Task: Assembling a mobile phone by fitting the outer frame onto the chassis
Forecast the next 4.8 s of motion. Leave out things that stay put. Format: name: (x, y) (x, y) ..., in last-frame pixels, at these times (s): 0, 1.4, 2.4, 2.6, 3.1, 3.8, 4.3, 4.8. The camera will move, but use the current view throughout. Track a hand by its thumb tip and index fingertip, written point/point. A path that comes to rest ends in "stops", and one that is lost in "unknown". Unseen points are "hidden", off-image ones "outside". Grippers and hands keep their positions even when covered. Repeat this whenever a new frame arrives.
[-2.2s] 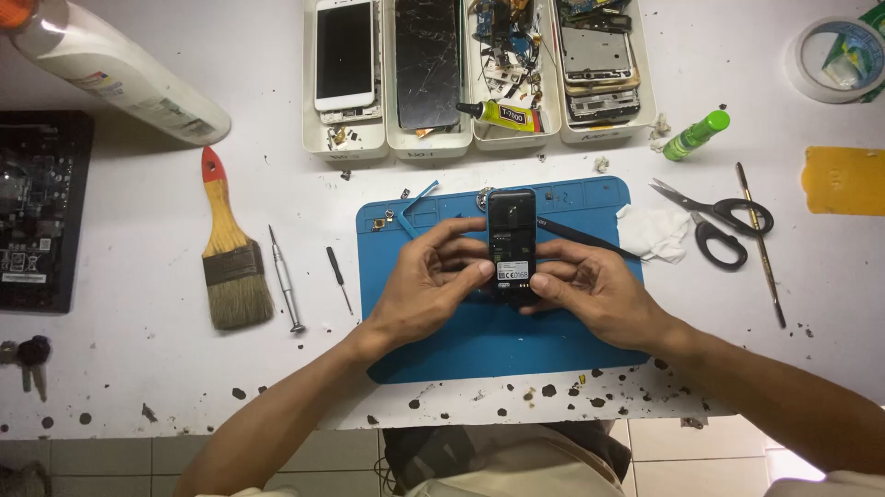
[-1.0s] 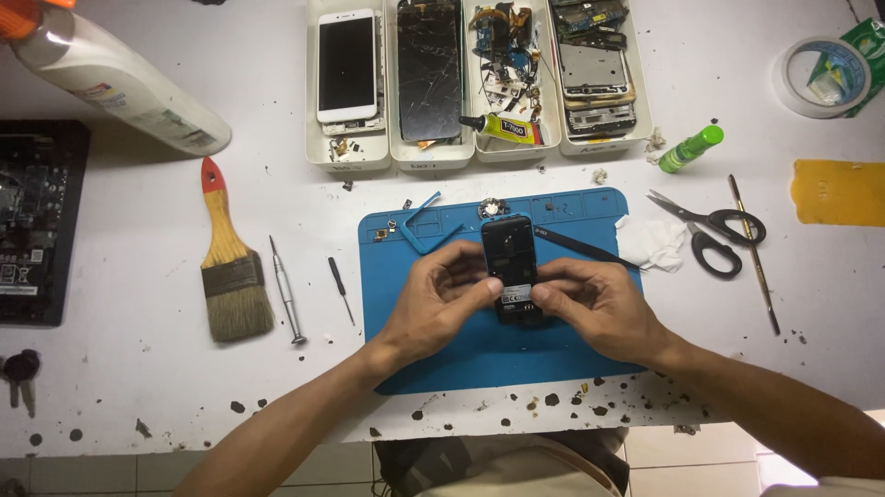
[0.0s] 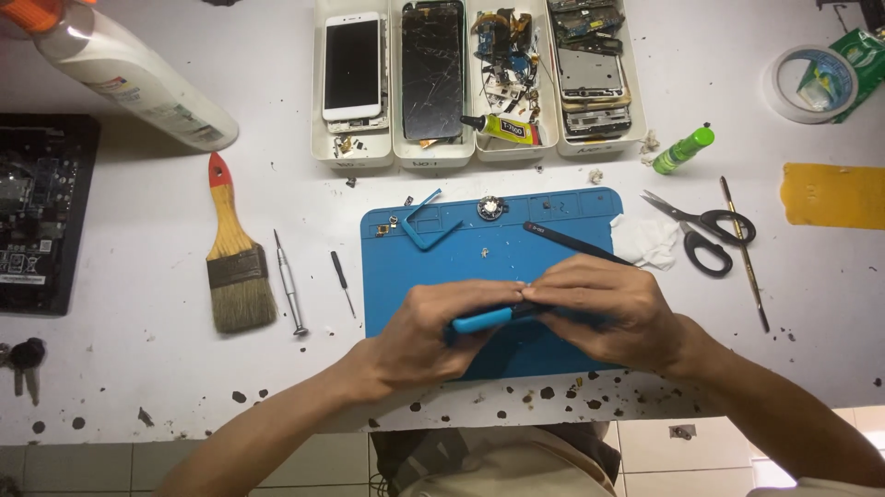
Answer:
black and blue keypad phone: (509, 315) (438, 279) (469, 254) (482, 250) (478, 253) (478, 258) (482, 264) (490, 272)
blue U-shaped phone frame piece: (429, 222) (615, 161) (589, 216) (598, 225) (567, 233) (564, 244) (551, 255) (525, 269)
left hand: (496, 313)/(528, 297) (436, 285)/(416, 261) (441, 235)/(466, 232) (451, 228)/(479, 224) (459, 260)/(469, 228) (469, 272)/(472, 238) (443, 238)/(477, 236) (457, 253)/(487, 242)
right hand: (538, 314)/(520, 299) (592, 234)/(629, 189) (570, 264)/(584, 213) (574, 252)/(580, 214) (569, 273)/(572, 222) (566, 276)/(571, 208) (559, 284)/(554, 217) (537, 295)/(530, 242)

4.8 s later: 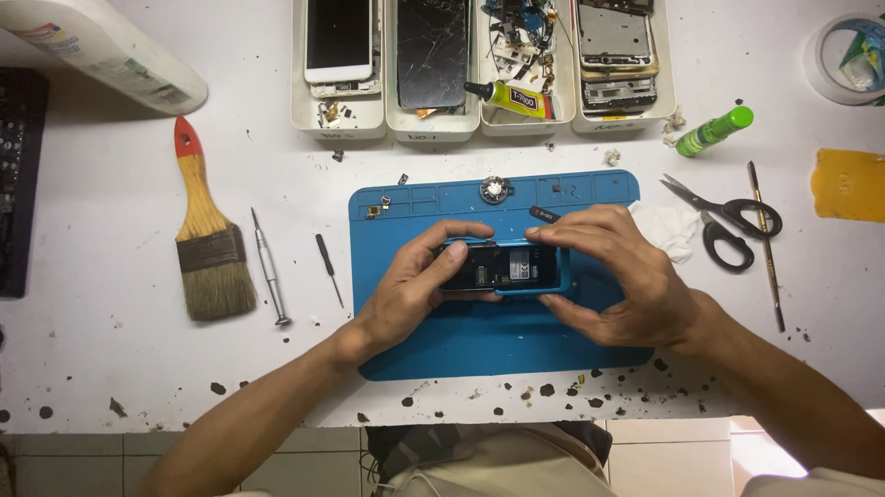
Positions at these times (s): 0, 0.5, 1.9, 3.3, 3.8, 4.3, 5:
black and blue keypad phone: (495, 266) (496, 269) (505, 270) (523, 255) (521, 256) (520, 254) (507, 262)
blue U-shaped phone frame piece: (535, 268) (530, 270) (523, 311) stops
left hand: (459, 246)/(492, 232) (479, 283)/(487, 231) (491, 293)/(498, 245) (458, 257)/(467, 228) (453, 252)/(462, 224) (449, 255)/(464, 221) (467, 261)/(470, 208)
right hand: (545, 294)/(543, 238) (542, 297)/(536, 239) (560, 282)/(542, 257) (577, 261)/(566, 238) (569, 260)/(556, 240) (572, 258)/(556, 237) (556, 282)/(542, 242)

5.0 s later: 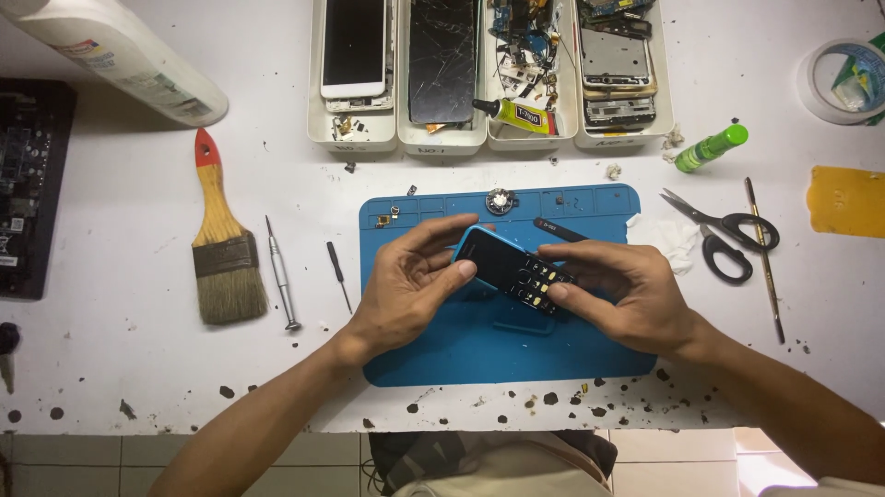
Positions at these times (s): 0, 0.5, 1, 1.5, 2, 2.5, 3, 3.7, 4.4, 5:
black and blue keypad phone: (512, 271) (520, 295) (521, 293) (526, 282) (534, 262) (521, 277) (501, 283) (538, 239) (525, 249) (524, 252)
left hand: (473, 269)/(477, 218) (489, 311)/(506, 273) (492, 311)/(506, 263) (475, 306)/(488, 248) (448, 241)/(464, 229) (469, 264)/(475, 258) (495, 278)/(472, 223) (458, 236)/(457, 272) (500, 292)/(497, 249) (497, 297)/(496, 252)
right hand: (559, 291)/(546, 251) (560, 299)/(549, 268) (561, 297)/(550, 266) (571, 283)/(560, 250) (575, 262)/(569, 231) (558, 291)/(554, 256) (533, 312)/(524, 270) (556, 269)/(543, 245) (542, 304)/(535, 254) (544, 308)/(535, 257)

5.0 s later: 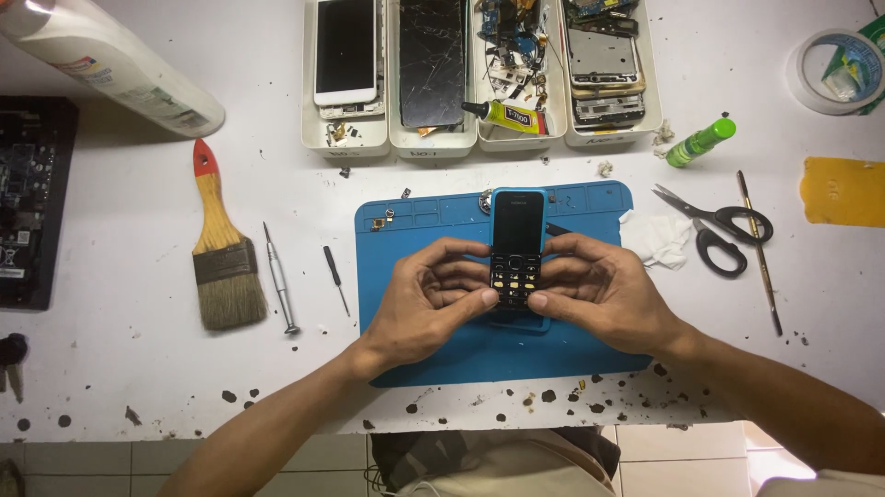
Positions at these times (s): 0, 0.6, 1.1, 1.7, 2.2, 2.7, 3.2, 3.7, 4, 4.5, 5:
black and blue keypad phone: (517, 250) (514, 250) (512, 251) (511, 251) (510, 255) (506, 265) (495, 290) (499, 286) (489, 300) (484, 309) (492, 299)
left hand: (491, 295)/(489, 251) (490, 295)/(490, 252) (485, 291)/(488, 252) (484, 290)/(489, 254) (481, 286)/(484, 251) (480, 284)/(483, 247) (471, 274)/(471, 231) (481, 277)/(451, 199) (479, 276)/(474, 241) (500, 299)/(484, 233) (454, 247)/(472, 249)
right hand: (539, 305)/(529, 255) (545, 299)/(531, 253) (547, 295)/(530, 251) (548, 294)/(530, 252) (545, 301)/(528, 255) (535, 311)/(518, 262) (530, 333)/(511, 285) (536, 328)/(514, 280) (530, 339)/(508, 294) (525, 346)/(501, 304) (537, 323)/(515, 286)

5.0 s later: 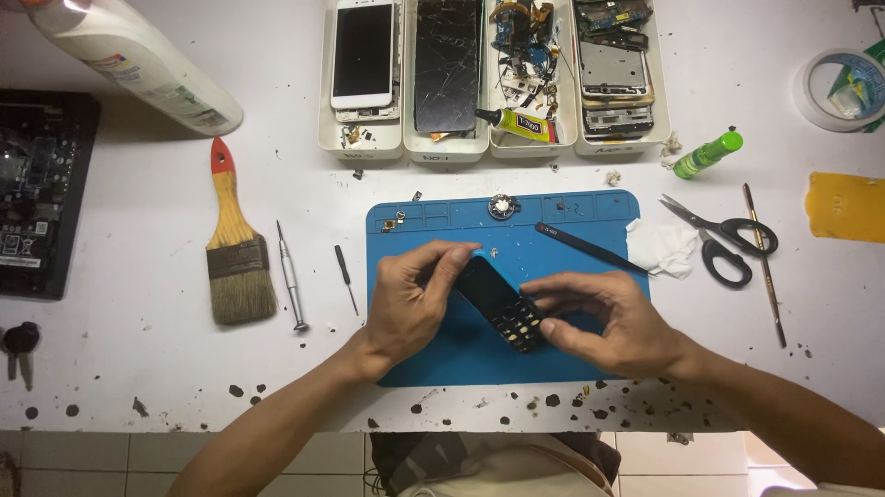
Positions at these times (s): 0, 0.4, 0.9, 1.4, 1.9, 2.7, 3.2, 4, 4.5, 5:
black and blue keypad phone: (499, 301) (525, 270) (524, 289) (514, 286) (509, 281) (505, 280) (513, 270) (515, 267) (517, 269) (485, 275)
left hand: (464, 249)/(481, 252) (425, 229)/(445, 276) (489, 296)/(514, 253) (491, 290)/(501, 270) (489, 290)/(499, 262) (468, 259)/(496, 248) (433, 220)/(431, 260) (437, 222)/(440, 229) (453, 257)/(495, 237) (479, 280)/(482, 239)
right hand: (543, 326)/(522, 290) (576, 283)/(548, 256) (570, 294)/(539, 268) (587, 285)/(532, 276) (555, 290)/(531, 273) (550, 286)/(546, 281) (563, 271)/(553, 266) (564, 266)/(554, 263) (562, 282)/(556, 261) (543, 308)/(529, 247)

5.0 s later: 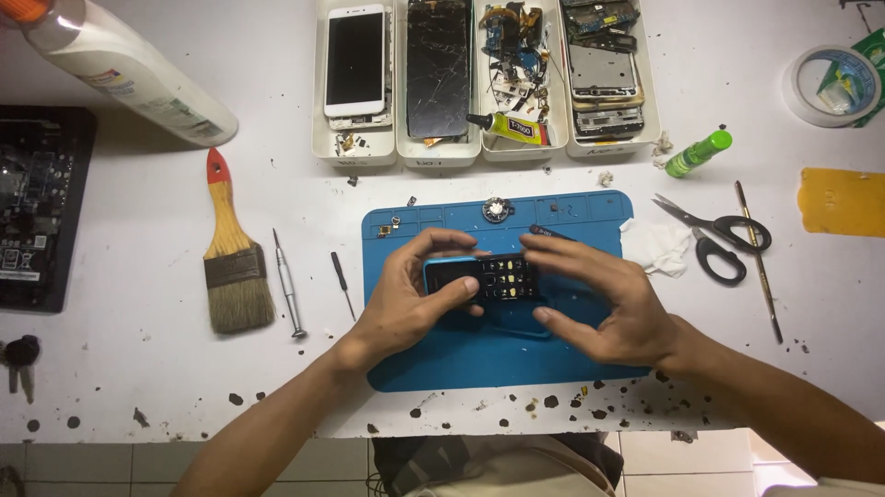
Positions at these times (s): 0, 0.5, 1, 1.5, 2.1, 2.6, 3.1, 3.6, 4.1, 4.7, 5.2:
black and blue keypad phone: (481, 279) (487, 294) (470, 278) (463, 273) (463, 265) (478, 274) (486, 274) (486, 268) (487, 269) (497, 288) (498, 291)
blue U-shaped phone frame piece: (523, 318) (523, 318) (523, 318) (523, 318) (539, 310) (540, 298) (539, 290) (540, 282) (534, 282) (526, 288) (525, 288)
left hand: (475, 284)/(477, 243) (495, 301)/(488, 267) (476, 286)/(467, 255) (468, 282)/(459, 255) (465, 276)/(461, 242) (474, 287)/(480, 248) (474, 301)/(484, 249) (473, 302)/(483, 244) (468, 296)/(478, 242) (480, 311)/(490, 254) (488, 315)/(496, 257)
right hand: (539, 310)/(524, 250) (538, 304)/(527, 272) (538, 308)/(529, 249) (530, 365)/(524, 278) (544, 338)/(532, 289) (549, 324)/(539, 275) (549, 316)/(539, 267) (553, 310)/(548, 257) (547, 310)/(541, 259) (539, 316)/(529, 269) (536, 314)/(523, 271)

